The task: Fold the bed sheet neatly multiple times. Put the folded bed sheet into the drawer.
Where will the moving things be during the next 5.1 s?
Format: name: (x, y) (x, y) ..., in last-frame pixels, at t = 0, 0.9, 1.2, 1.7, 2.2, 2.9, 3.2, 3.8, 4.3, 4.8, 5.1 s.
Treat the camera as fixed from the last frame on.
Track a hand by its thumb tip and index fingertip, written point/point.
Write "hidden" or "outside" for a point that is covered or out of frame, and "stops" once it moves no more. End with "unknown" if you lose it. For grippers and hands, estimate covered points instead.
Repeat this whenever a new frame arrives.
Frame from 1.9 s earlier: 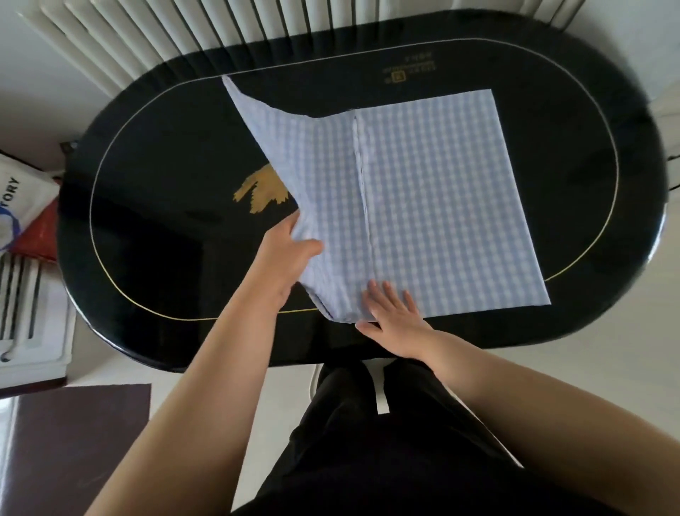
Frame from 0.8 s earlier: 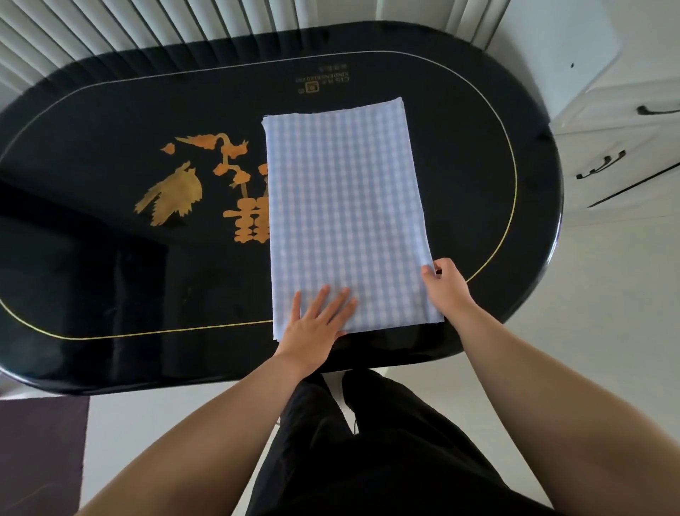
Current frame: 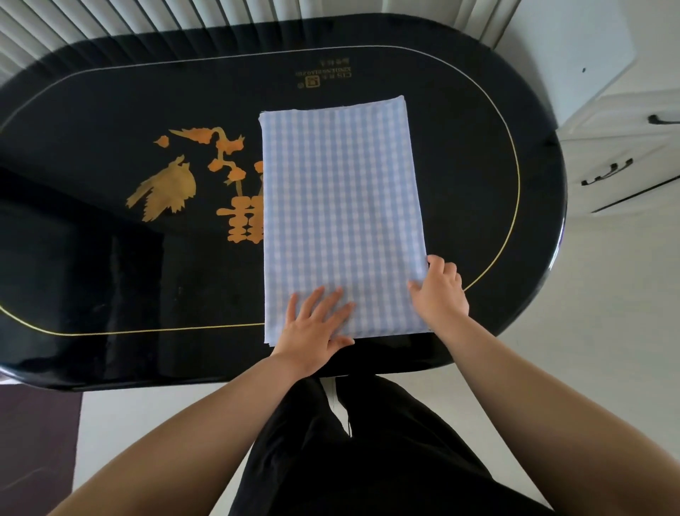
blue checked bed sheet: (342, 221) (341, 219) (341, 215) (340, 248) (343, 255) (344, 257) (343, 256) (344, 257) (343, 257) (341, 221) (337, 215)
left hand: (349, 332)/(348, 297) (274, 148)/(278, 162) (246, 132)/(274, 168) (276, 186)/(264, 179) (267, 206)/(266, 218) (272, 234)/(249, 203) (328, 231)/(322, 200) (263, 293)/(280, 262) (267, 306)/(292, 265) (271, 223)/(274, 239) (267, 203)/(266, 228)
right hand: (413, 278)/(431, 257) (388, 150)/(393, 153) (412, 124)/(401, 156) (392, 151)/(408, 169) (404, 196)/(417, 211) (401, 208)/(421, 184) (352, 215)/(356, 184) (425, 276)/(410, 242) (423, 295)/(408, 252) (416, 212)/(418, 229) (413, 195)/(419, 222)

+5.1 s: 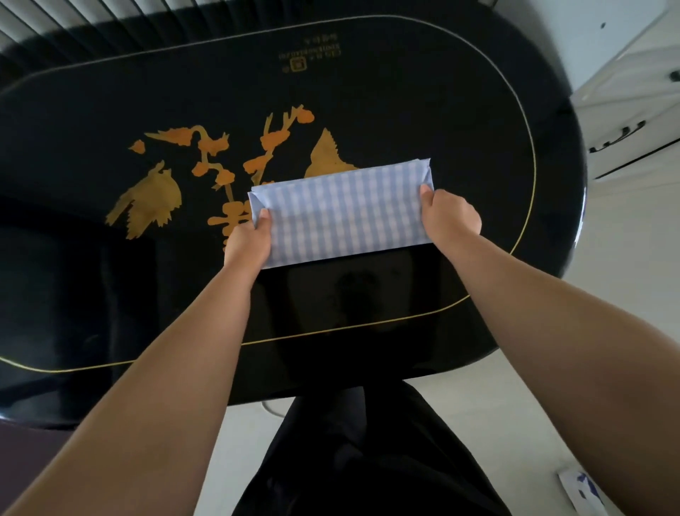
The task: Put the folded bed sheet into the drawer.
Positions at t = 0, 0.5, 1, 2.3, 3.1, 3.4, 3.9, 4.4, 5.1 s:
blue checked bed sheet: (343, 214) (351, 235) (346, 233) outside outside outside outside outside outside
left hand: (265, 207)/(266, 235) (338, 253)/(335, 208) (333, 224)/(312, 183) outside outside outside outside outside outside
right hand: (426, 186)/(433, 215) (435, 244)/(445, 224) (351, 225)/(372, 184) outside outside outside outside outside outside

